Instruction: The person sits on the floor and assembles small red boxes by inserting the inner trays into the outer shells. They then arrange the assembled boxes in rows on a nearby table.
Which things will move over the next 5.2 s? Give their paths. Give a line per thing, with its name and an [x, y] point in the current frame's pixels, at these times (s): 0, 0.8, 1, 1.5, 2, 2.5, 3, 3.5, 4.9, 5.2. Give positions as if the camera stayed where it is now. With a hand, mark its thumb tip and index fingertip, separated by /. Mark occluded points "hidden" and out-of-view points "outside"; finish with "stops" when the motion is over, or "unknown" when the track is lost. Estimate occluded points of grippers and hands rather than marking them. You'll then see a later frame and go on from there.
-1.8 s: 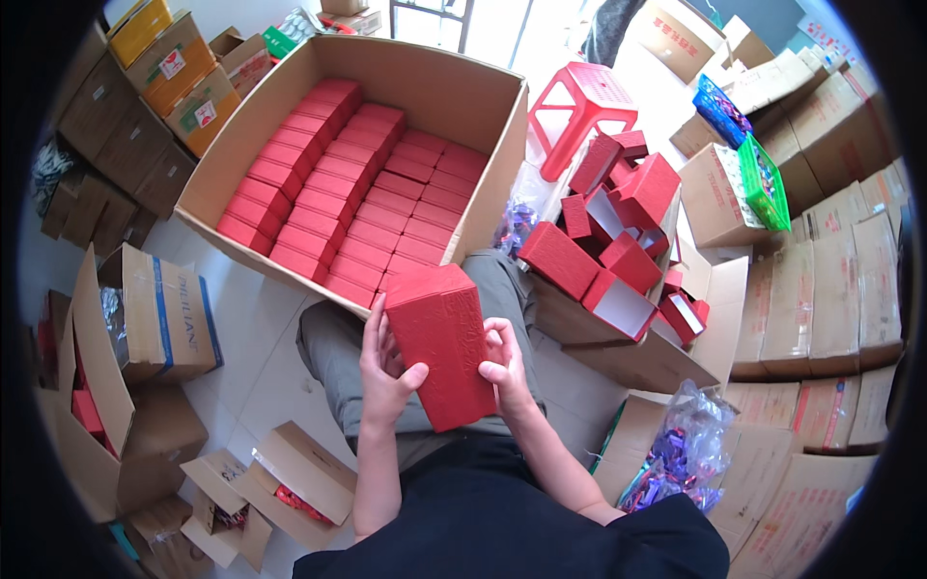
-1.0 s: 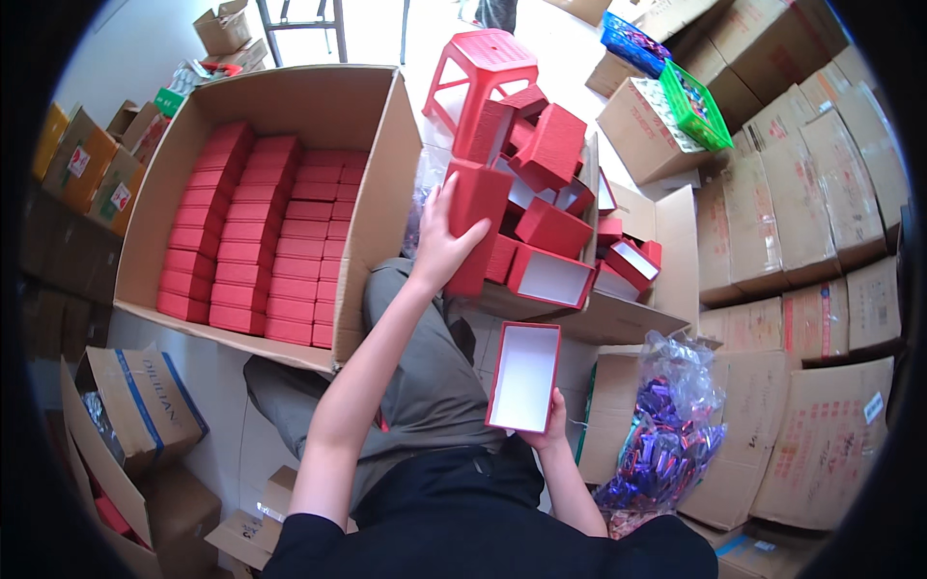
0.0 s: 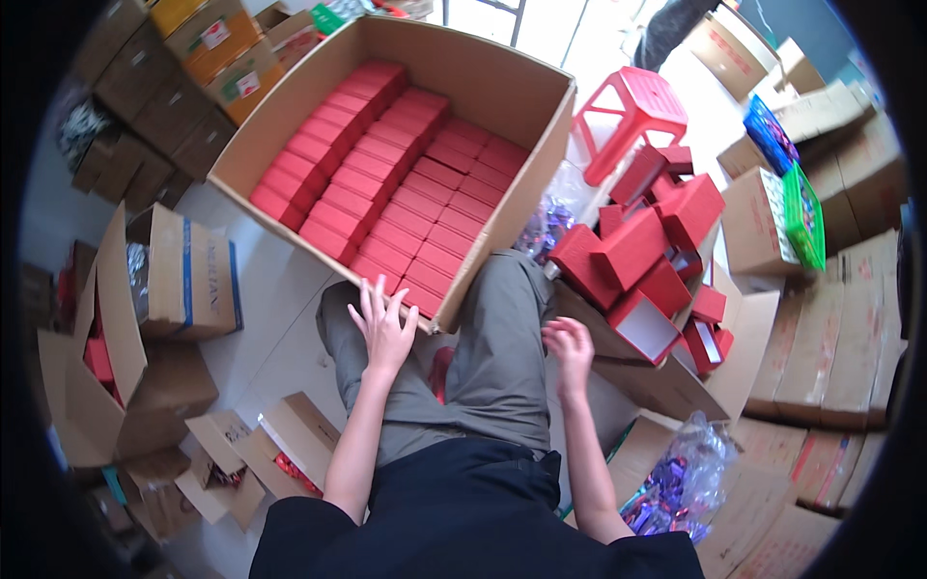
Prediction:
large carton of stacked red boxes: [394, 174] [381, 166] [373, 152] [360, 129] [367, 138] [378, 103] stops
carton heaped with red lids: [630, 282] [630, 282] [630, 282] [630, 282] [630, 282] [630, 282] [623, 281] [619, 288] [487, 268] [503, 255]
left hand: [410, 309]/[397, 287] [344, 240]/[310, 226] [303, 226]/[275, 213] [253, 187]/[238, 169] [235, 184]/[225, 174] [305, 299]/[308, 306] [570, 301]/[541, 302] [540, 288]/[537, 298] [392, 312]/[389, 319] [399, 344]/[401, 351]
right hand: [564, 331]/[562, 320] [393, 278]/[404, 277] [342, 258]/[356, 264] [275, 218]/[318, 214] [259, 220]/[302, 215] [561, 390]/[560, 396] [641, 365]/[629, 370] [621, 363]/[617, 365] [424, 348]/[422, 360] [508, 385]/[503, 396]

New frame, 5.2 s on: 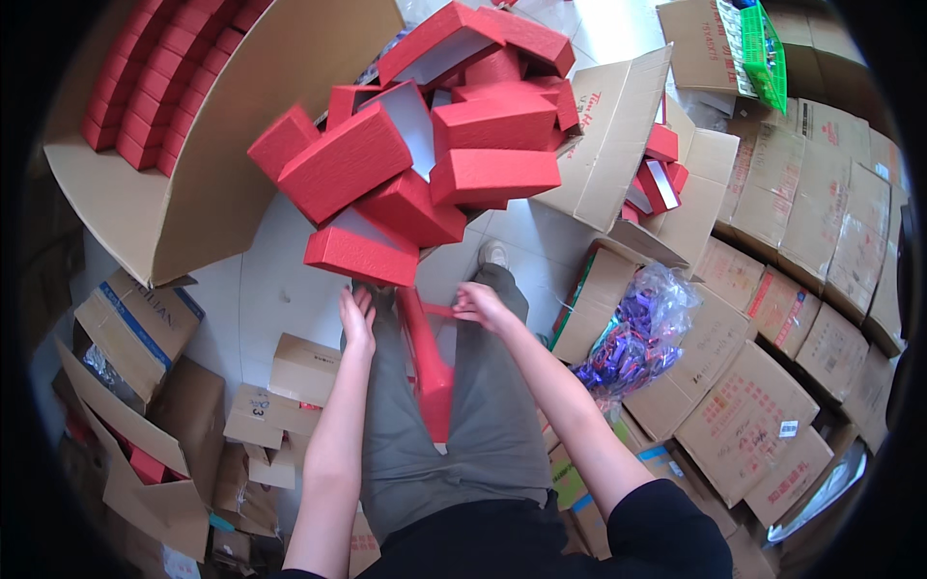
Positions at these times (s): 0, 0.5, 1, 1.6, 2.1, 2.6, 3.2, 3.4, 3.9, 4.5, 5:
Tim Hortons cardboard carton: [649, 171] [649, 171] [658, 174] [633, 163] [650, 97] [650, 97] [650, 97] [653, 110] [650, 104] [656, 107] [657, 106]
red box tray with white lining: hidden [656, 43] [656, 43] [656, 43] [656, 43] [656, 43] [656, 43] [656, 43] [656, 43] [666, 76] [659, 62]
left hand: [345, 290]/[348, 285] [483, 342]/[477, 329] [615, 160]/[597, 140] [588, 121]/[581, 116] [584, 256]/[571, 236] [692, 206]/[679, 193] [688, 23]/[657, 1] [673, 31]/[661, 22] [670, 23]/[663, 18] [679, 17]/[669, 13] [676, 12]/[666, 9]
right hand: [462, 283]/[461, 294] [668, 251]/[636, 261] [638, 252]/[627, 259] [622, 252]/[611, 257] [646, 178]/[644, 186] [650, 139]/[650, 143] [704, 147]/[703, 155] [699, 148]/[699, 154] [710, 58]/[712, 65] [692, 77]/[687, 79] [685, 61]/[671, 69]

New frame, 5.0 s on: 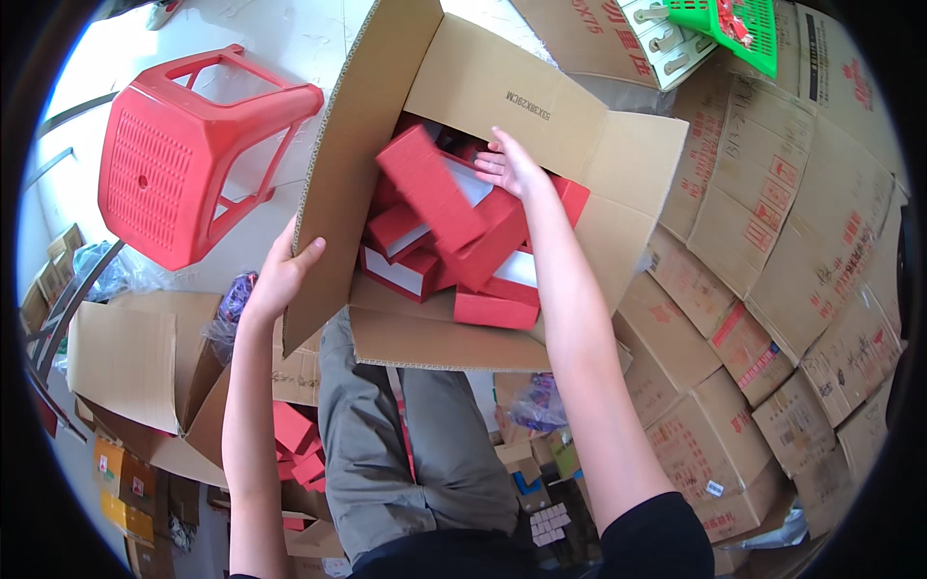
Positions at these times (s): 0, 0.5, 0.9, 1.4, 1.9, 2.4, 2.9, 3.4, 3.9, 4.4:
Tim Hortons cardboard carton: [478, 217] [498, 208] [496, 198] [482, 190] [492, 243] [348, 273] hidden hidden hidden hidden
left hand: [323, 240]/[324, 205] [378, 260]/[375, 202] [377, 259]/[377, 201] [346, 246]/[343, 204] [279, 548]/[241, 532] [215, 561]/[182, 550] unknown
right hand: [488, 127]/[475, 147] [586, 70]/[580, 62] [621, 125]/[637, 104] [617, 238]/[619, 244] [723, 431]/[724, 412] unknown

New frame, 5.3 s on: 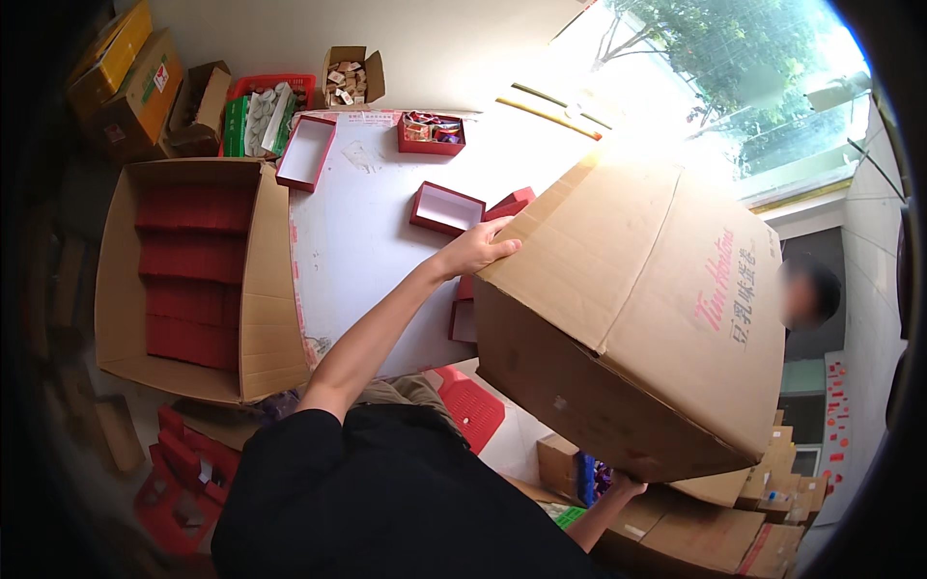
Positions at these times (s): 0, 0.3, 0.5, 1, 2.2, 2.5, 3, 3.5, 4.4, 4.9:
Tim Hortons cardboard carton: [630, 318] [645, 293] [660, 285] [725, 314] [756, 334] [767, 335] [764, 395] [621, 518] [463, 551] [447, 541]
left hand: [522, 245]/[527, 223] [536, 215]/[539, 202] [551, 209]/[553, 192] [632, 199]/[634, 177] [699, 211]/[701, 170] [669, 236]/[677, 180] [706, 356]/[735, 261] outside outside outside
right hand: [650, 470]/[649, 456] [688, 439]/[684, 424] [701, 435]/[698, 423] [716, 447]/[714, 436] [697, 436]/[699, 424] [699, 460]/[699, 447] [660, 465]/[659, 453] [526, 547]/[524, 536] outside/[394, 573] outside

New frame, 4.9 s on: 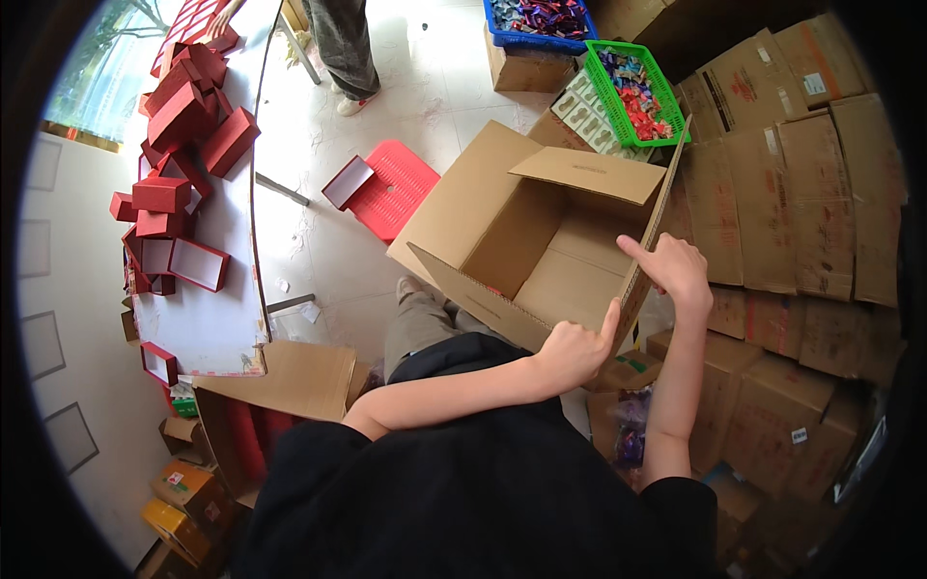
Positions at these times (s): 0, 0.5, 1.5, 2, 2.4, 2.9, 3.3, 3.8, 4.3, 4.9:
Tim Hortons cardboard carton: [550, 239] [577, 261] [532, 252] [589, 254] [601, 282] [601, 282] [601, 282] hidden hidden hidden
red box tray with white lining: [482, 278] [482, 278] [444, 230] [286, 294] [312, 301] [230, 333] [266, 401] [261, 373] [228, 353] [239, 313]
red box tray with white lining: [348, 182] [348, 182] [348, 182] [348, 182] [348, 182] [348, 182] [357, 183] [353, 185] [289, 193] [212, 238]
left hand: [591, 348]/[612, 296] [595, 349]/[597, 347] [404, 233]/[424, 218] [296, 319]/[302, 306] [322, 326]/[327, 316] [236, 358]/[236, 346] [297, 427]/[302, 421] [293, 382]/[299, 384] [244, 356]/[248, 362] [254, 325]/[252, 334]
right hand: [626, 247]/[661, 274] [675, 333]/[687, 355] [653, 327]/[655, 350] [687, 299]/[677, 311] [596, 344]/[592, 345] [396, 232]/[394, 235] [343, 215]/[344, 212] [350, 170]/[357, 174] [291, 192]/[291, 191] [237, 208]/[231, 211]

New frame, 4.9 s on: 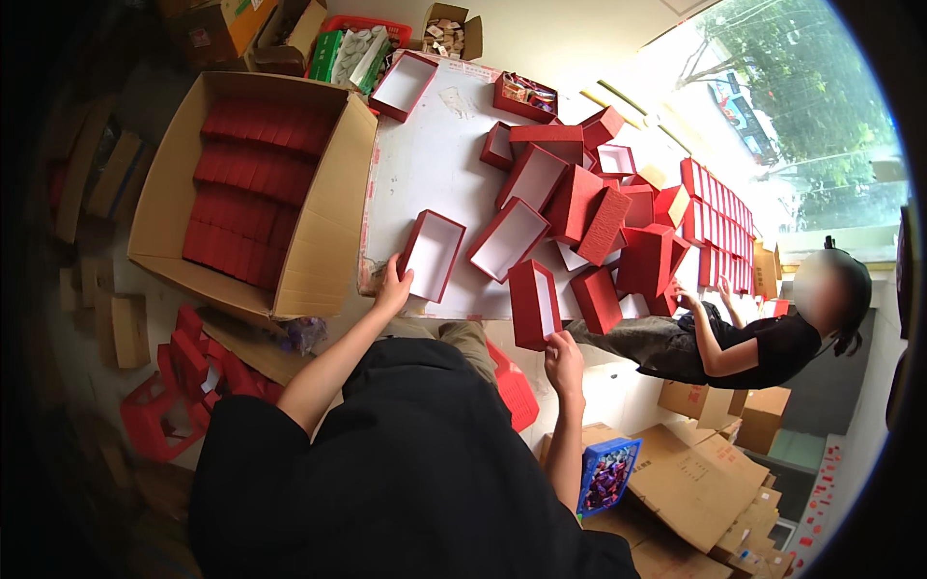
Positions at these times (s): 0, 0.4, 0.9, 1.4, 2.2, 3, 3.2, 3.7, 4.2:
red box tray with white lining: [430, 256] [431, 253] [433, 251] [432, 245] [512, 261] stops
red box tray with white lining: [535, 304] [546, 294] [523, 275] [538, 269] stops
red box tray with white lining: [508, 239] [508, 239] [511, 260] [487, 255] [545, 269] stops
red box tray with white lining: [572, 204] [572, 204] [572, 204] [572, 204] [587, 210] [589, 285] [594, 283] [615, 293] [683, 291]
red box tray with white lining: [603, 226] [603, 226] [603, 226] [603, 226] [602, 261] [526, 303] [522, 298] [547, 276] [542, 282]
red box tray with white lining: [579, 253] [579, 253] [579, 253] [579, 253] [579, 253] [579, 253] [579, 253] [579, 253] [621, 230]
left hand: [411, 269]/[398, 252] [423, 265]/[408, 243] [469, 259]/[473, 241] [434, 251]/[440, 220] [553, 229]/[547, 186] [512, 278]/[504, 258] [509, 278]/[499, 253] [498, 275]/[509, 248] [552, 318]/[567, 294]
right hand: [550, 347]/[550, 338] [554, 330]/[546, 324] [519, 318]/[503, 311] [549, 270]/[554, 256] [614, 273]/[636, 257] [544, 303]/[546, 288] [543, 293]/[539, 276] [568, 274]/[571, 258] [583, 250]/[592, 239]

